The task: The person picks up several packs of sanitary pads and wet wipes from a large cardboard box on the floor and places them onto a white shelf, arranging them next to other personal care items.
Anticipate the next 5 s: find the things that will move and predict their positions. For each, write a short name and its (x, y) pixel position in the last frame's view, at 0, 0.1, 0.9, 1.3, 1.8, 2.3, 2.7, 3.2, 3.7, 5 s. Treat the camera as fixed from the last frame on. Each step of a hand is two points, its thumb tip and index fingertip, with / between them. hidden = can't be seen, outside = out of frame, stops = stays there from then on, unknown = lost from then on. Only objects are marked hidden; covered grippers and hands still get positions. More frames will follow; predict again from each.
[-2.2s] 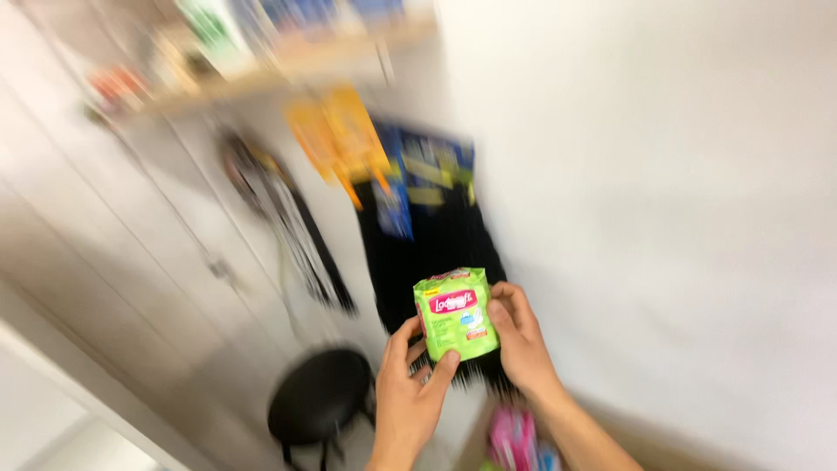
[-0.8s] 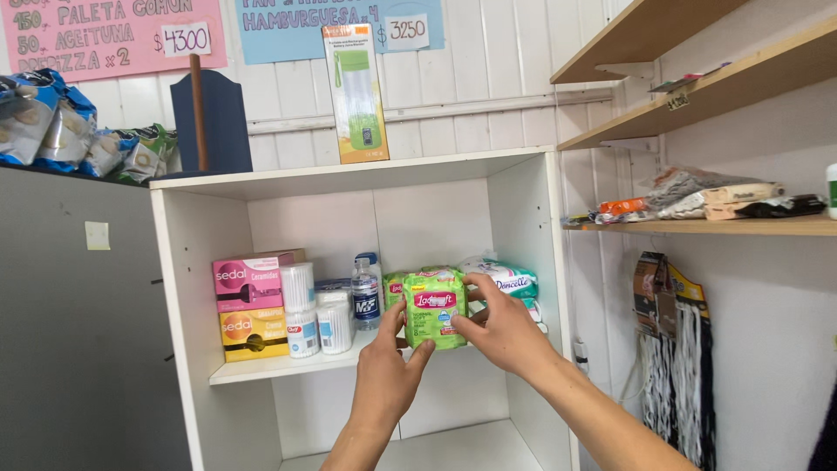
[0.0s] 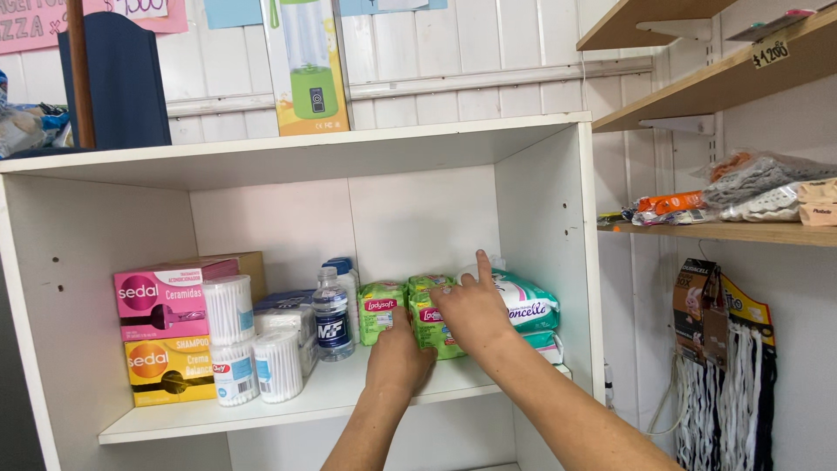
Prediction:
left hand: (428, 355)/(410, 324) (427, 351)/(409, 322) (431, 384)/(409, 342) outside outside outside outside unknown
right hand: (464, 312)/(441, 297) (460, 317)/(441, 299) (520, 405)/(503, 380) outside unknown

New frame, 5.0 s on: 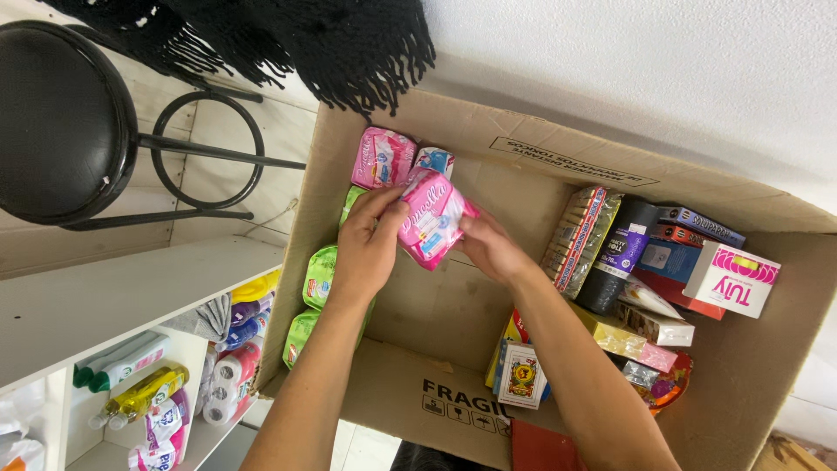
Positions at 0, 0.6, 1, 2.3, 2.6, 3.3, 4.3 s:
pink Doncella pad pack: (433, 217) (438, 204) (434, 196) hidden hidden hidden hidden
left hand: (405, 206)/(407, 190) (412, 195)/(397, 176) (400, 199)/(387, 183) unknown
right hand: (457, 221)/(438, 197) (449, 230)/(457, 190) (448, 218)/(458, 179) unknown

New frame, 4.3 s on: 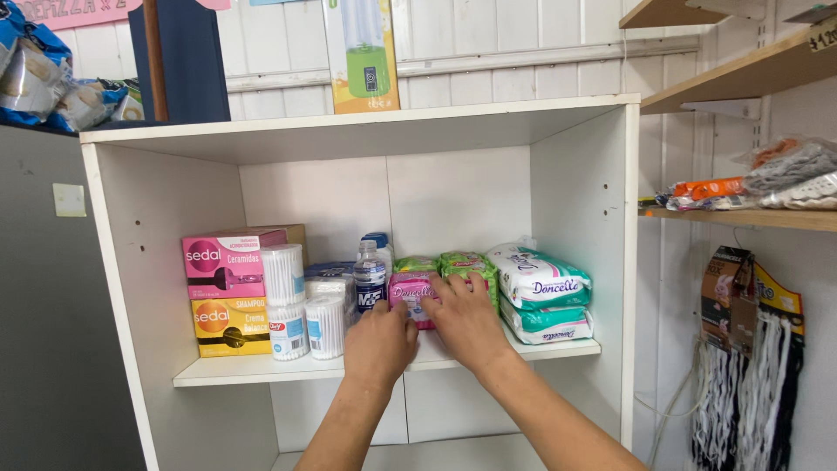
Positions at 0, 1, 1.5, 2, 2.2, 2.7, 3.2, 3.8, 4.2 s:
left hand: (408, 325)/(403, 320) outside outside outside outside unknown

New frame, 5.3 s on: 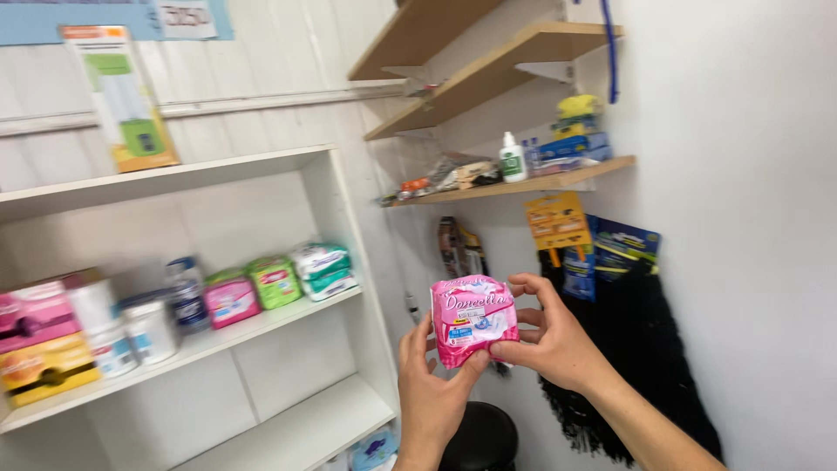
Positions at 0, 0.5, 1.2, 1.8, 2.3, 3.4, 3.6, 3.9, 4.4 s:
pink Doncella pad pack: (473, 319) (261, 329) (222, 255) (210, 255) (210, 255) hidden hidden hidden hidden
left hand: (484, 353)/(431, 313) (263, 366)/(227, 334) (236, 303)/(216, 272) (253, 285)/(221, 266) (248, 285)/(214, 267) outside/(487, 462) outside outside outside
right hand: (492, 347)/(506, 284) (275, 345)/(274, 293) (237, 263)/(236, 239) (230, 264)/(226, 238) (211, 267)/(225, 230) (551, 455)/(538, 443) outside/(642, 470) outside outside

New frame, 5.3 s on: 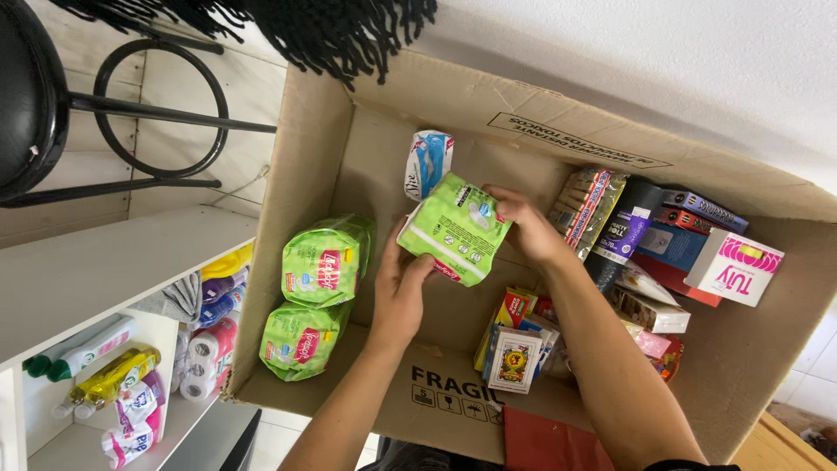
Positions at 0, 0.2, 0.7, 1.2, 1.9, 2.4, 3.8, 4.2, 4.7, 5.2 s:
green Ladysoft pad pack: (455, 229) (469, 232) (465, 238) (452, 234) (441, 253) (476, 256) (446, 259) (448, 259) (458, 257) (341, 248)
left hand: (440, 250)/(409, 216) (446, 270)/(431, 232) (422, 243)/(433, 245) (431, 234)/(414, 224) (407, 230)/(404, 231) (478, 287)/(461, 283) (389, 256)/(423, 269) (398, 268)/(398, 251) (437, 267)/(422, 253) (386, 342)/(238, 221)
right hand: (498, 209)/(470, 206) (502, 208)/(483, 205) (497, 188)/(478, 221) (484, 219)/(478, 276) (473, 257)/(462, 243) (490, 199)/(468, 215) (472, 231)/(482, 249) (469, 229)/(476, 241) (465, 236)/(467, 197) (397, 187)/(427, 122)

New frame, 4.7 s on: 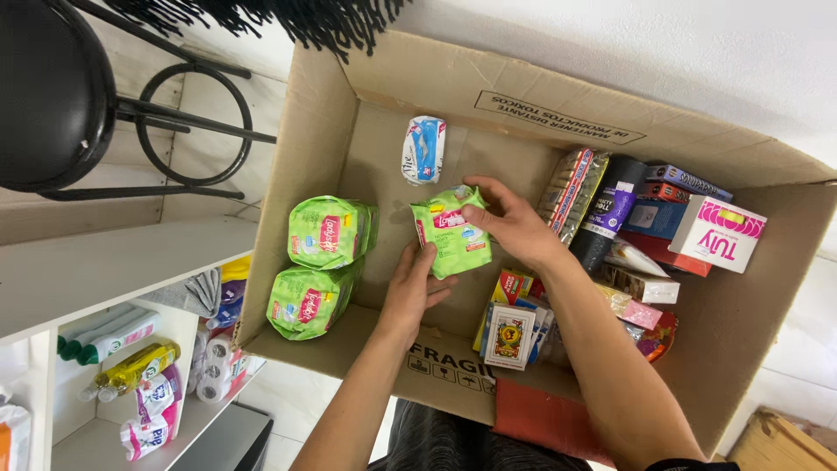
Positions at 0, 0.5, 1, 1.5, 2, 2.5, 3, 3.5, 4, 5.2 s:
green Ladysoft pad pack: (452, 232) (331, 162) hidden hidden hidden hidden hidden hidden hidden hidden
green Ladysoft pad pack: (324, 232) (324, 232) (324, 232) (324, 232) (324, 232) (324, 232) (324, 232) (324, 232) (324, 232) (419, 237)
left hand: (433, 240)/(422, 236) (368, 243)/(254, 150) unknown
right hand: (458, 211)/(462, 182) (378, 118)/(404, 72) unknown

